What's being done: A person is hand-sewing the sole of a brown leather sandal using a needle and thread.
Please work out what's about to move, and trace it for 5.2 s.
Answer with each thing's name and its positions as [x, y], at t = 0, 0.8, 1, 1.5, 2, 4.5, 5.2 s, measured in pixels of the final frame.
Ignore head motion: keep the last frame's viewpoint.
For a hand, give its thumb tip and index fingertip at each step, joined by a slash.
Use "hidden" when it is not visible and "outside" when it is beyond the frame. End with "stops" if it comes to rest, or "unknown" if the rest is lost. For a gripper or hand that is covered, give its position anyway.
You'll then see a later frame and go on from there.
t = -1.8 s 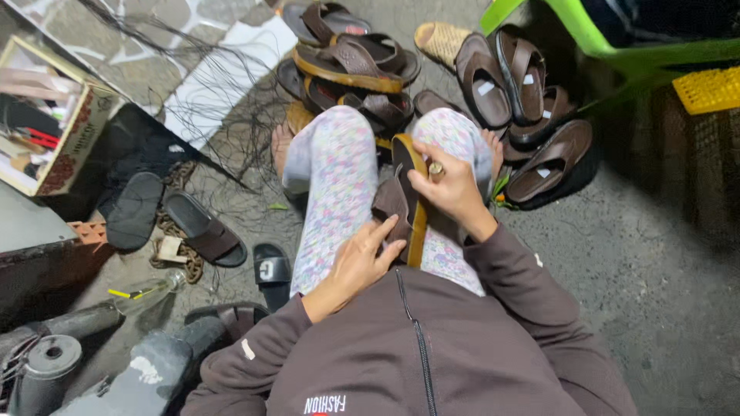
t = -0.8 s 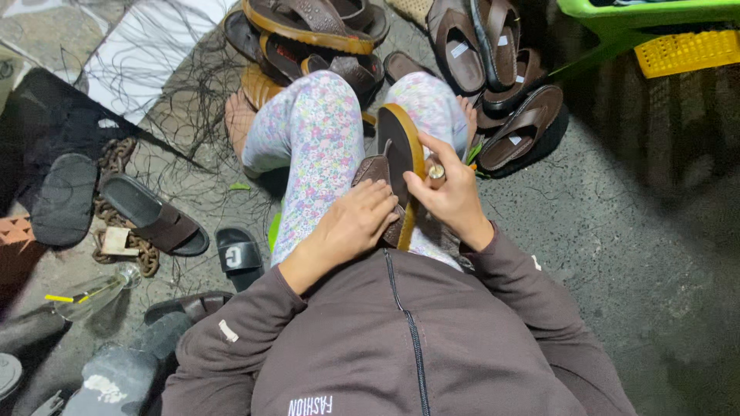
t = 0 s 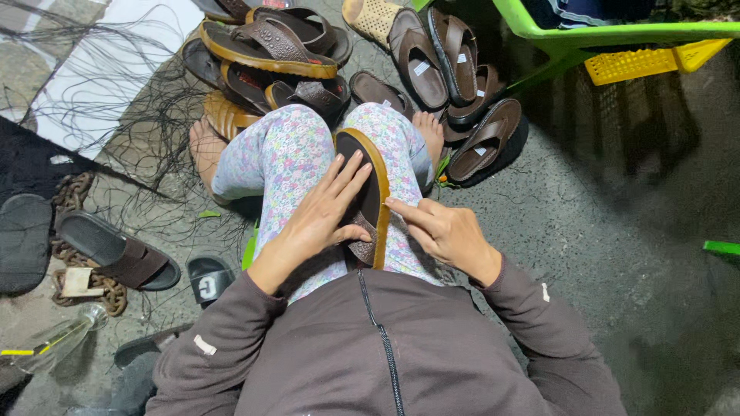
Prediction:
brown leather sandal with tan sole: [365, 199] [366, 197] [368, 196] [366, 195] [368, 191] [406, 222] [353, 201]
wooden-handled sewing awl: hidden [425, 209] hidden hidden hidden hidden [406, 224]
left hand: [370, 242]/[369, 166] [373, 240]/[373, 167] [374, 239]/[377, 167] [374, 241]/[375, 166] [373, 240]/[379, 163] [163, 52]/[166, 44] outside
right hand: [411, 220]/[389, 203] [419, 218]/[393, 200] [425, 219]/[396, 198] [418, 214]/[386, 201] [411, 213]/[387, 202] [446, 251]/[426, 240] [347, 163]/[326, 132]

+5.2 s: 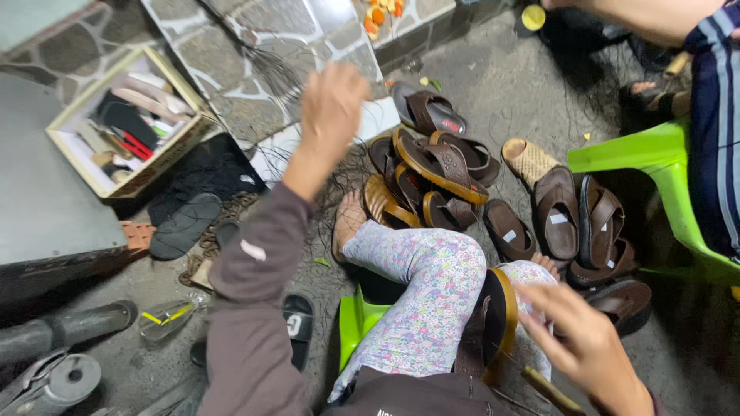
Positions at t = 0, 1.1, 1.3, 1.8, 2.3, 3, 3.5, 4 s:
wooden-handled sewing awl: [547, 388] [547, 388] [547, 388] [539, 379] [532, 371] outside outside outside
strand of black thread: hidden hidden hidden hidden [496, 346] [462, 350] [442, 344] [511, 382]
left hand: [355, 94]/[356, 100] [382, 378]/[391, 326] outside [504, 376]/[517, 371] [486, 351]/[482, 352] [421, 346]/[422, 344] [315, 307]/[314, 304] [509, 409]/[531, 414]
right hand: [524, 322]/[516, 289] outside outside [545, 412]/[544, 402] [531, 382]/[516, 365] outside outside outside/[555, 393]

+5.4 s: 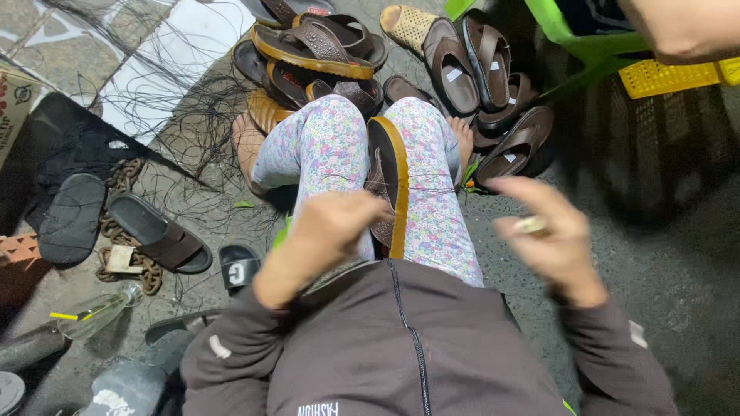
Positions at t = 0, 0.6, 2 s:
wooden-handled sewing awl: [530, 225] [482, 216] [421, 217]
strand of black thread: [399, 187] [384, 188] [384, 186]
left hand: [353, 215]/[376, 209] [313, 210]/[312, 206] [357, 201]/[363, 198]
right hand: [505, 224]/[506, 187] [470, 219]/[465, 210] [395, 218]/[396, 210]

